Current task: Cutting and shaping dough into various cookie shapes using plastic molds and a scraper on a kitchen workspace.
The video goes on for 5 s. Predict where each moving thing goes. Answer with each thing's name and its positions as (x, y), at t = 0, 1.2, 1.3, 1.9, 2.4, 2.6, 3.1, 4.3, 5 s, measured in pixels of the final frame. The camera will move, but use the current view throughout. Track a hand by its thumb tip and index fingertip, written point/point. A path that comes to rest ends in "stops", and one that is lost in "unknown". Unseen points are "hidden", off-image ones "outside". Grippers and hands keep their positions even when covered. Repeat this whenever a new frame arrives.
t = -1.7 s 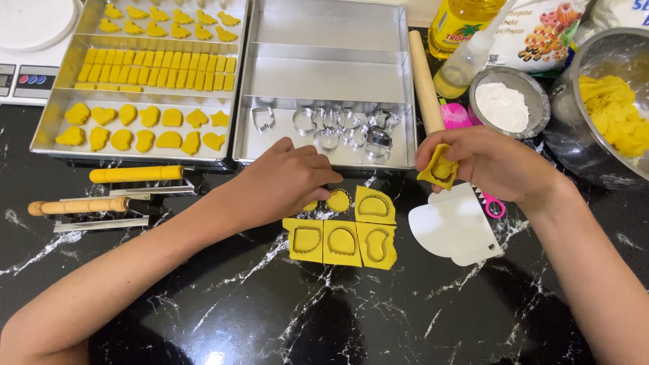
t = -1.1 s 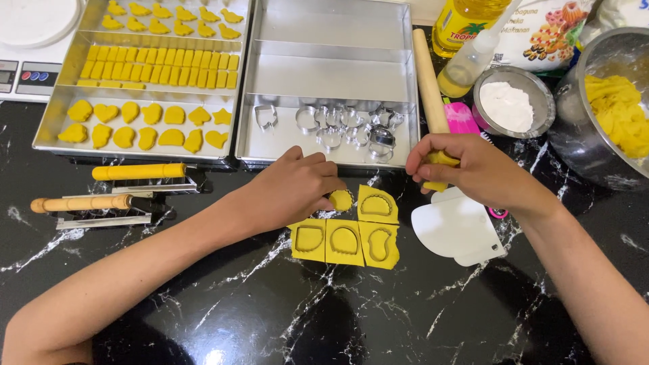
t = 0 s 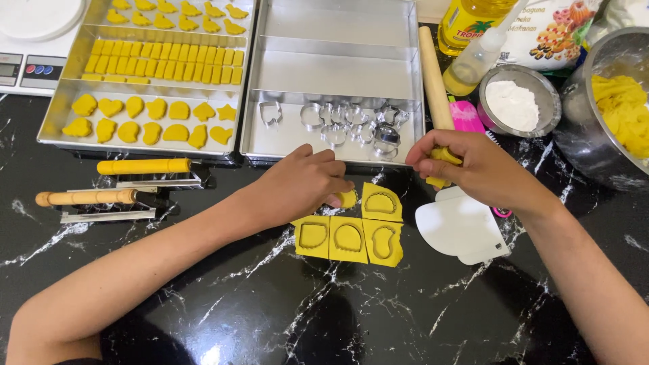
yellow dough scrap lump: (442, 165) (442, 175) (442, 175) (435, 184) (432, 179) (433, 180) (453, 170) stops
left hand: (337, 206)/(347, 191) (339, 208)/(347, 190) (339, 208)/(348, 189) (337, 203)/(348, 182) (365, 205)/(372, 190) (376, 203)/(378, 191) (368, 209)/(372, 194) (350, 190)/(355, 188) (350, 199)/(366, 183)
right hand: (418, 167)/(411, 165) (417, 177)/(415, 179) (420, 175)/(416, 174) (449, 193)/(419, 184) (433, 192)/(427, 169) (444, 181)/(433, 165) (411, 206)/(403, 190) (384, 218)/(385, 200) (383, 216)/(386, 199)

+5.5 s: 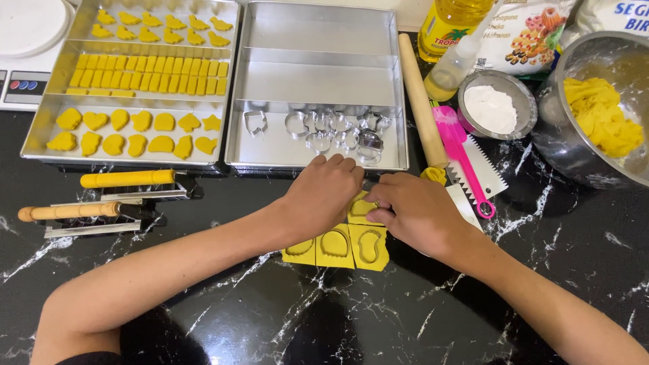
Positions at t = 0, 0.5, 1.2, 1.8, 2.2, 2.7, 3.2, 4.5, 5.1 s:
yellow dough scrap lump: (434, 175) (434, 175) (434, 175) (434, 175) (434, 175) (434, 175) hidden (436, 180) (411, 178)
dough piece with half-round cutout: (363, 209) (362, 208) (367, 211) (370, 209) (372, 210) (368, 212) (426, 193) (433, 184) hidden
left hand: (341, 198)/(349, 183) (358, 190)/(353, 186) (362, 199)/(359, 194) (359, 214)/(366, 197) (360, 216)/(367, 198) (330, 211)/(350, 207) (382, 210)/(388, 197) (402, 185)/(407, 173) (403, 197)/(420, 140)
right hand: (370, 219)/(374, 205) (368, 218)/(379, 204) (370, 217)/(377, 197) (382, 204)/(388, 201) (382, 208)/(385, 203) (377, 206)/(380, 206) (431, 184)/(430, 177) (440, 188)/(435, 170) (410, 182)/(402, 183)

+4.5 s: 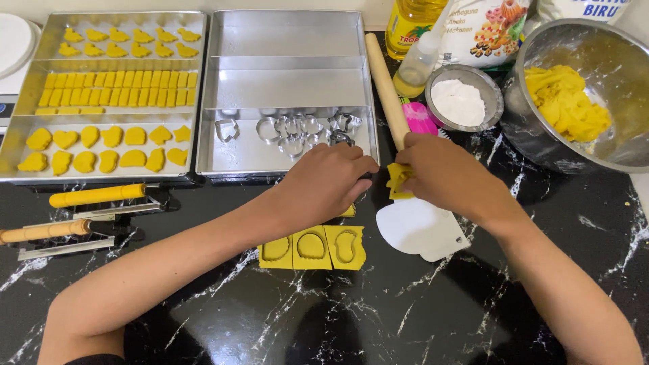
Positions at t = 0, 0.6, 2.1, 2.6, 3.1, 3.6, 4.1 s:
yellow dough scrap lump: (402, 178) (371, 178) (358, 165) (391, 167) (381, 164) (370, 161) (348, 162)
left hand: (366, 186)/(371, 174) (367, 197)/(378, 141) (360, 192)/(354, 111) (317, 133)/(343, 94) (337, 154)/(361, 113) (372, 204)/(381, 145) (356, 172)/(368, 149)
right hand: (407, 187)/(402, 169) (373, 183)/(367, 184) (371, 144)/(340, 157) (399, 115)/(382, 156) (385, 132)/(400, 179) (412, 102)/(350, 133) (400, 120)/(370, 141)

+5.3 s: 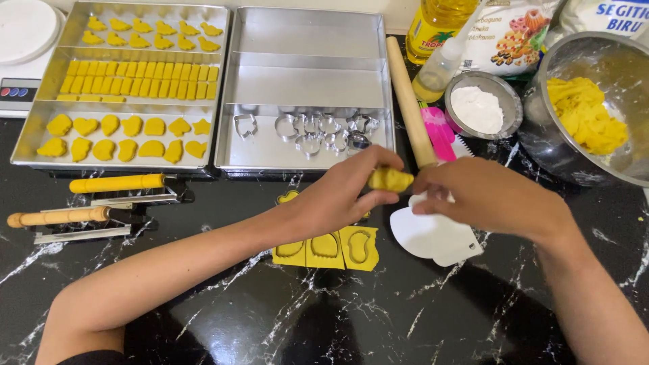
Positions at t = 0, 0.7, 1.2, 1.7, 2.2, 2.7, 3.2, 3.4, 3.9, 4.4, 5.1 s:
yellow dough scrap lump: (390, 180) (416, 196) (401, 189) stops
white scalloped plastic scraper: (434, 230) (458, 201) stops
left hand: (396, 199)/(397, 165) (388, 196)/(421, 178) (359, 246)/(365, 235) (335, 275)/(339, 257) (332, 277)/(342, 257) (330, 275)/(347, 255) (328, 285)/(342, 259) (327, 288)/(343, 255) (338, 243)/(355, 227) (347, 240)/(346, 233) (352, 253)/(350, 251)
right hand: (411, 215)/(416, 193) (459, 225)/(453, 191) (391, 246)/(384, 232) (377, 247)/(376, 230) (373, 245)/(375, 229) (376, 233)/(374, 222) (368, 240)/(369, 229) (368, 244)/(369, 233) (372, 258)/(383, 238) (361, 267)/(367, 231) (360, 265)/(365, 225)

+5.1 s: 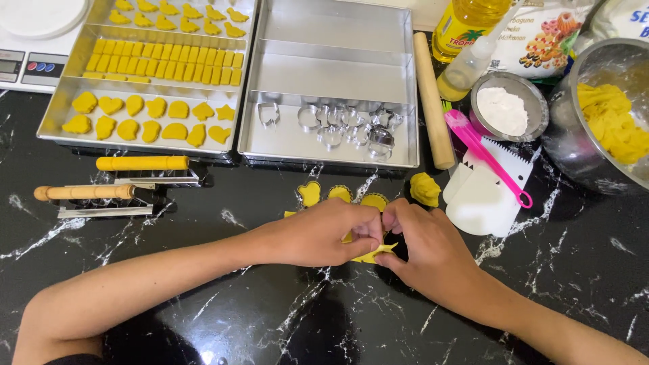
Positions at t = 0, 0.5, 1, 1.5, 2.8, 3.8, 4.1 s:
yellow dough scrap lump: (425, 189) (425, 189) (425, 189) (425, 189) (423, 187) (402, 168) (431, 171)
dough piece with bean-shaped cutout: (373, 251) (373, 261) (409, 217) (427, 185) hidden hidden hidden
left hand: (373, 247)/(370, 245) (376, 253)/(376, 250) (398, 208)/(396, 205) (413, 183)/(414, 159) (442, 217)/(441, 144) (417, 178)/(409, 165) (427, 192)/(449, 151)
right hand: (378, 260)/(385, 221) (387, 264)/(383, 230) (434, 223)/(431, 211) (448, 190)/(446, 188) (434, 180)/(436, 165) (442, 164)/(399, 168) (463, 159)/(407, 152)

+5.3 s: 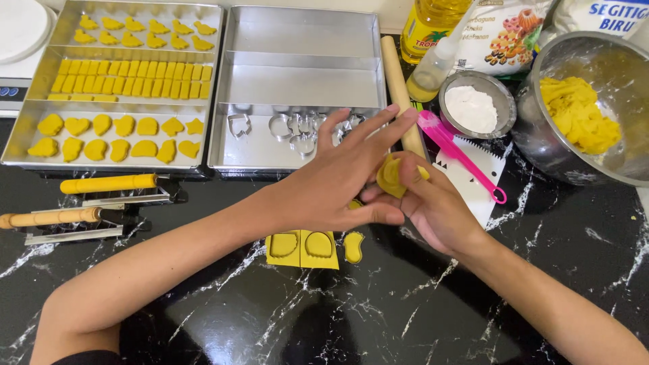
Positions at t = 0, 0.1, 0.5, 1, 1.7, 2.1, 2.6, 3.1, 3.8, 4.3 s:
yellow dough scrap lump: (396, 175) (398, 180) (405, 186) (404, 184) (398, 186) (402, 191) hidden hidden (387, 193) (387, 193)
left hand: (403, 223)/(408, 118) (404, 209)/(408, 117) (394, 186)/(402, 121) (389, 174)/(400, 116) (382, 163)/(394, 114) (383, 164)/(392, 115) (322, 224)/(331, 214) (294, 264)/(301, 257) (298, 265)/(303, 252) (298, 269)/(301, 255)
right hand: (415, 158)/(377, 163) (408, 166)/(377, 168) (393, 180)/(382, 183) (401, 176)/(386, 181) (386, 189)/(377, 186) (382, 184)/(384, 192) (386, 210)/(395, 197) (356, 233)/(346, 223) (345, 237)/(332, 228) (336, 237)/(335, 230)

